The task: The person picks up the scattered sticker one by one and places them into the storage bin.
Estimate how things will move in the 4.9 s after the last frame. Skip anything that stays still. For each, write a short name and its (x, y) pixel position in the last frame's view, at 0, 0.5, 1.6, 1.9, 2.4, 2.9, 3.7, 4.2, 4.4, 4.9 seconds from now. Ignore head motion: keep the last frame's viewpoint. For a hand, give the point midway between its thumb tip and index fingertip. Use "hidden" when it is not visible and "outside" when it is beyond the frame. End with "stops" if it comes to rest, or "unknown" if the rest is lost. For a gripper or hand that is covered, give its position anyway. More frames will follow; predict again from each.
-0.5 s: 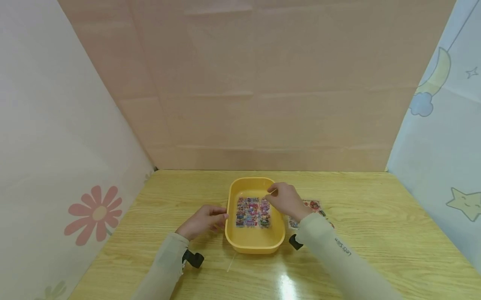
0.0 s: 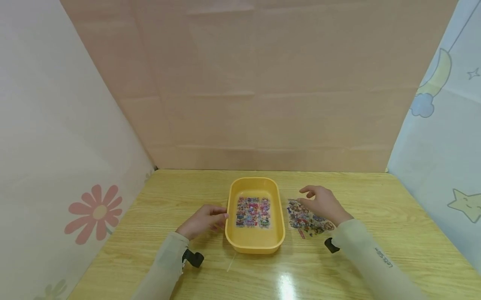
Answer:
clear cartoon sticker sheet with red-haired figures: (313, 217) (313, 217) (313, 217) (313, 217) (314, 218) (312, 218) (312, 216) (312, 205) (312, 203) (309, 195)
right hand: (303, 198) (316, 210) (321, 213) (320, 213) (320, 213) (324, 210) (329, 211) (332, 202) (333, 198) (330, 190)

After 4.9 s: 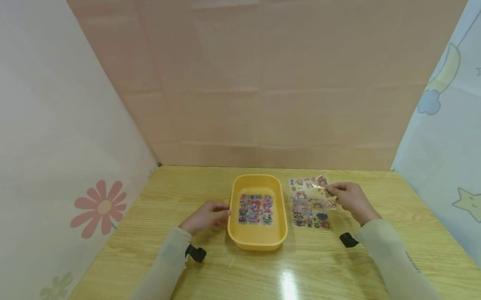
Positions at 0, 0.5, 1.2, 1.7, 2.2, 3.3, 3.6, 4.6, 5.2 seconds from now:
clear cartoon sticker sheet with red-haired figures: (312, 193) (305, 189) (280, 190) (264, 196) (257, 201) (255, 211) stops
right hand: (333, 188) (325, 184) (301, 183) (284, 188) (274, 192) (288, 190) (310, 198) (322, 208) (322, 206)

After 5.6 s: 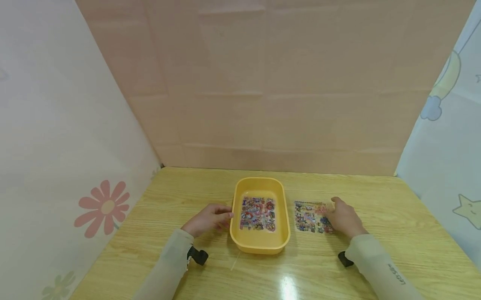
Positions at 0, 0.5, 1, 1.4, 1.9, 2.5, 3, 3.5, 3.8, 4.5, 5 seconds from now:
clear sticker sheet with a large blue figure: (314, 216) (317, 216) (316, 210) (315, 205) (309, 199) (295, 194) (284, 195) (274, 199) (262, 202) (260, 208) (259, 213)
right hand: (335, 207) (337, 210) (340, 208) (339, 202) (331, 194) (316, 188) (304, 188) (289, 190) (280, 193) (273, 197) (276, 197)

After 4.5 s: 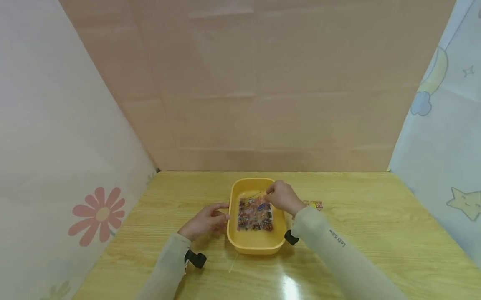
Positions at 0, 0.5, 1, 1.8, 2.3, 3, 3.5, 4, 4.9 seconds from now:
clear sticker sheet with small blue and yellow designs: (311, 212) (311, 212) (311, 212) (311, 212) (311, 212) (308, 215) (310, 214) (311, 207) (294, 194)
right hand: (269, 197) (271, 196) (299, 199) (323, 209) (322, 210) (324, 211) (332, 212) (335, 207) (316, 192)

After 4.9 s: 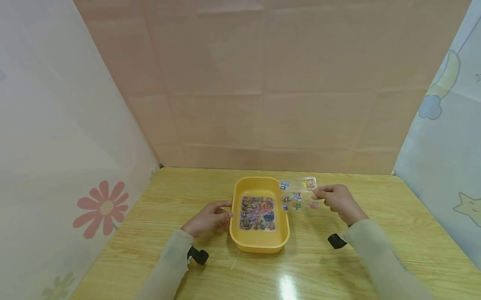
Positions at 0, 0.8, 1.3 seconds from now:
clear sticker sheet with small blue and yellow designs: (298, 194) (269, 196) (258, 202)
right hand: (320, 193) (289, 192) (277, 196)

